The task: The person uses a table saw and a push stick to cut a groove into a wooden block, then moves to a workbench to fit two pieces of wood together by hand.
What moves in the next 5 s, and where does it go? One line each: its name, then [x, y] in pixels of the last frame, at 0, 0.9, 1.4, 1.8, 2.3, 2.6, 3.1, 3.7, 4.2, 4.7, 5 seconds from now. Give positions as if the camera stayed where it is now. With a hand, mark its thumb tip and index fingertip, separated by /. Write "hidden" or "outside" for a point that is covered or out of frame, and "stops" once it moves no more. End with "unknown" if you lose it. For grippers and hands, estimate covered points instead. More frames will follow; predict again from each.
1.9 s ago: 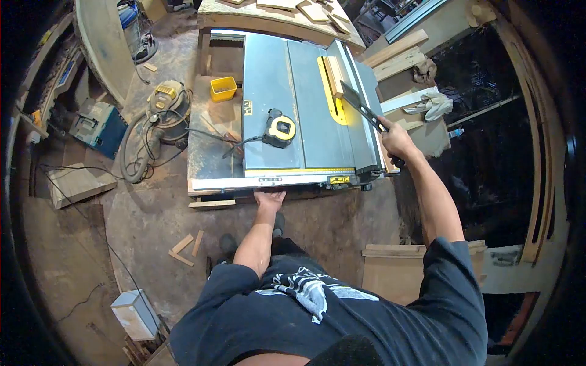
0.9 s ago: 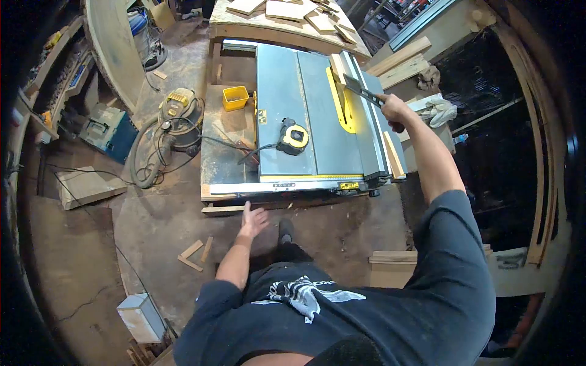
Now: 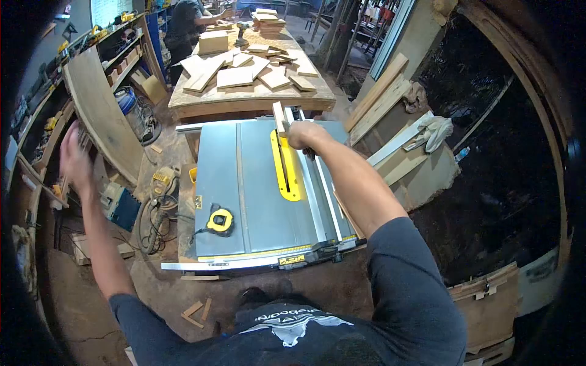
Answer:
black plastic push stick: [302, 137] [298, 138] [349, 159] [335, 164] [330, 170] stops
narrow wooden block: [279, 118] [281, 124] [280, 73] [330, 116] [394, 222] [404, 225] [435, 190] [418, 141] [386, 85] [359, 61] [345, 55]
narrow wooden block: [349, 216] [349, 216] [349, 216] [349, 216] [391, 214] [403, 221] [432, 194] [418, 142] [388, 88] [361, 63] [346, 57]
left hand: [74, 132]/[74, 123] [283, 104]/[276, 108] [279, 49]/[277, 46] [337, 104]/[326, 79] [405, 210]/[390, 199] [410, 206]/[393, 202] [442, 178]/[426, 176] [424, 136]/[411, 134] [390, 82]/[382, 83] [362, 58]/[355, 60] [346, 51]/[341, 54]
right hand: [300, 141]/[300, 143] [308, 139]/[306, 129] [366, 179]/[365, 166] [353, 189]/[358, 178] [397, 228]/[402, 221] [408, 234]/[412, 223] [437, 204]/[436, 193] [421, 151]/[420, 140] [392, 89]/[389, 85] [365, 61]/[360, 59] [349, 55]/[344, 53]

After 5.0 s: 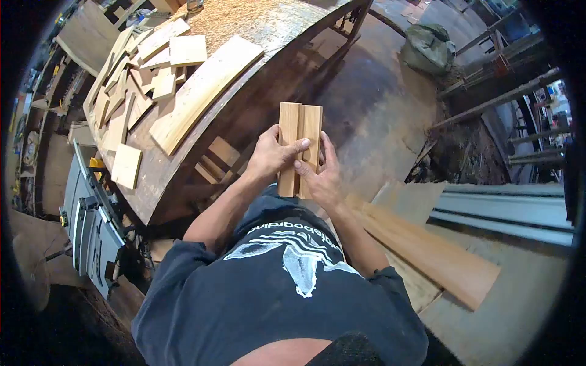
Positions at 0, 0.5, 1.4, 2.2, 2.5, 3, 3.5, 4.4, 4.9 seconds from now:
narrow wooden block: [289, 149] [308, 36] [301, 8] [295, 13] [296, 13] [295, 13] [304, 5] [302, 10] [302, 10]
narrow wooden block: [310, 151] [322, 45] [308, 18] [304, 22] [304, 22] [304, 21] [311, 14] [308, 19] [308, 19]
left hand: [307, 143]/[296, 132] [328, 28]/[316, 30] [301, 29]/[282, 11] [302, 28]/[282, 23] [300, 29]/[282, 23] [299, 30]/[275, 23] [312, 17]/[297, 2] outside outside
right hand: [297, 163]/[321, 134] [327, 48]/[338, 43] [329, 10]/outside [321, 13]/outside [322, 12]/outside [322, 11]/outside [346, 17]/outside outside [450, 19]/[450, 22]

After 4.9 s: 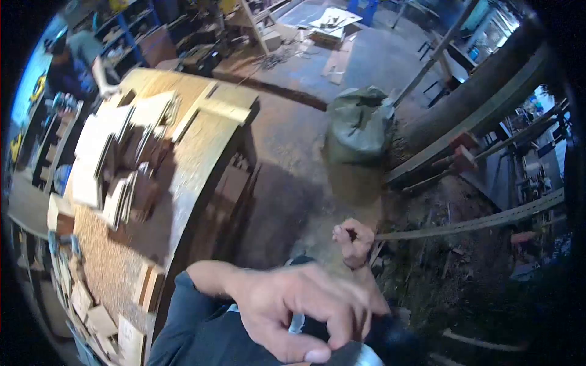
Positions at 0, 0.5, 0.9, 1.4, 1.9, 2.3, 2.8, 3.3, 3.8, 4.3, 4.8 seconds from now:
left hand: [318, 364]/[329, 351] [352, 131]/[353, 129] [332, 15]/[334, 14] outside outside [352, 18]/[351, 20] [369, 20]/[368, 22] [380, 21]/[380, 24] [363, 25]/[363, 28] [361, 33]/[361, 37] [374, 51]/[375, 55]
right hand: [337, 228]/[339, 233] [371, 43]/[373, 38] [352, 30]/[354, 25] [362, 82]/[363, 85] [359, 42]/[360, 45] [359, 47]/[360, 49] [390, 40]/[392, 44] [359, 42]/[355, 43] [367, 27]/[363, 29] [327, 43]/[325, 45] [336, 42]/[332, 42]

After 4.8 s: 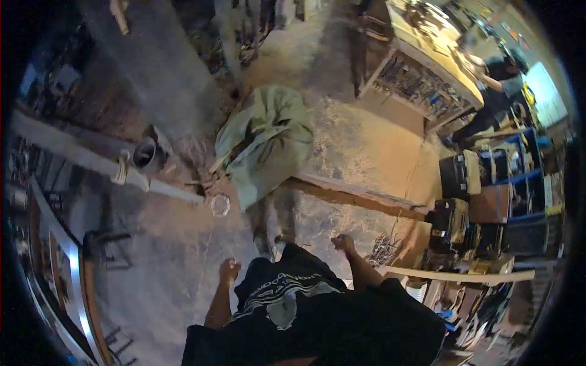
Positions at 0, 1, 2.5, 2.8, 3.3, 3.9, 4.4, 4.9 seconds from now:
left hand: [237, 262]/[232, 260] [300, 149]/[293, 147] outside outside outside outside outside outside
right hand: [328, 241]/[334, 242] [369, 159]/[371, 163] outside outside outside outside outside outside

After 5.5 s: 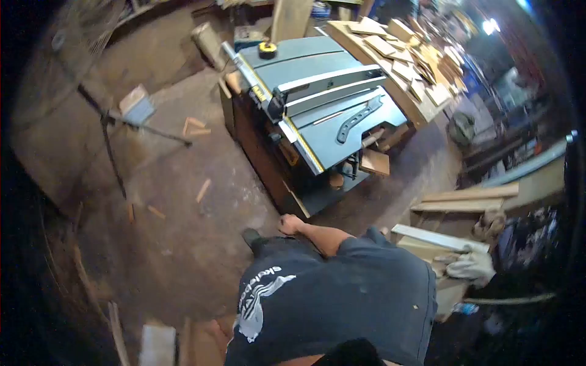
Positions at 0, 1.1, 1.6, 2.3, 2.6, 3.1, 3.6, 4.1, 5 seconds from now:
wide rectangular wooden board: [379, 45] [379, 45] [379, 45] [379, 45] [380, 45] [430, 73] [446, 165] [364, 194] [220, 105]
left hand: [233, 302]/[231, 302] [380, 205]/[374, 202] [424, 98]/[421, 100] [379, 51]/[372, 54] [377, 49]/[376, 52] [420, 86]/[421, 85] [431, 174]/[424, 168] [352, 214]/[329, 196] [205, 114]/[196, 102]
right hand: [279, 225]/[282, 222] [378, 266]/[377, 267] [398, 236]/[398, 237] [415, 233]/[414, 234] [420, 226]/[419, 228] [436, 183]/[435, 182] [452, 175]/[448, 167] [373, 202]/[368, 188] [257, 151]/[255, 146]

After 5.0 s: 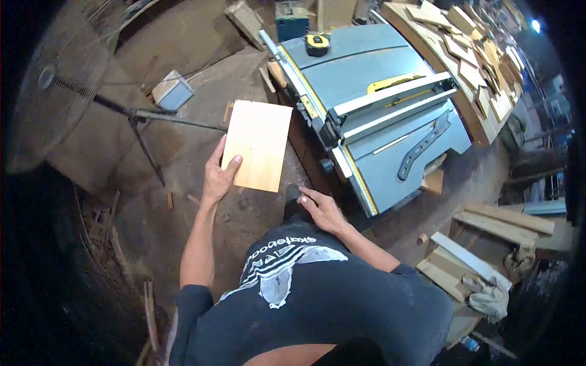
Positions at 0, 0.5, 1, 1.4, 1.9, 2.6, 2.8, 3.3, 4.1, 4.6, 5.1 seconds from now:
wide rectangular wooden board: [257, 145] [320, 77] [331, 70] [333, 73] [346, 80] [344, 81] [343, 78] [342, 78] [442, 233] [463, 282] [516, 226]
left hand: [239, 154]/[226, 134] [304, 79]/[304, 65] [318, 74]/[325, 58] [303, 99]/[323, 68] [315, 106]/[333, 80] [328, 84]/[332, 67] [328, 81]/[335, 69] [329, 81]/[335, 68] [425, 212]/[429, 190] [453, 264]/[452, 255] [510, 215]/[508, 206]
right hand: [305, 197]/[303, 185] [321, 164]/[325, 161] [321, 165]/[327, 166] [371, 208]/[369, 203] [380, 195]/[377, 191] [380, 196]/[378, 193] [370, 196]/[367, 194] [366, 203]/[364, 201] [423, 303]/[428, 293] [484, 283]/[476, 280] [522, 236]/[518, 230]

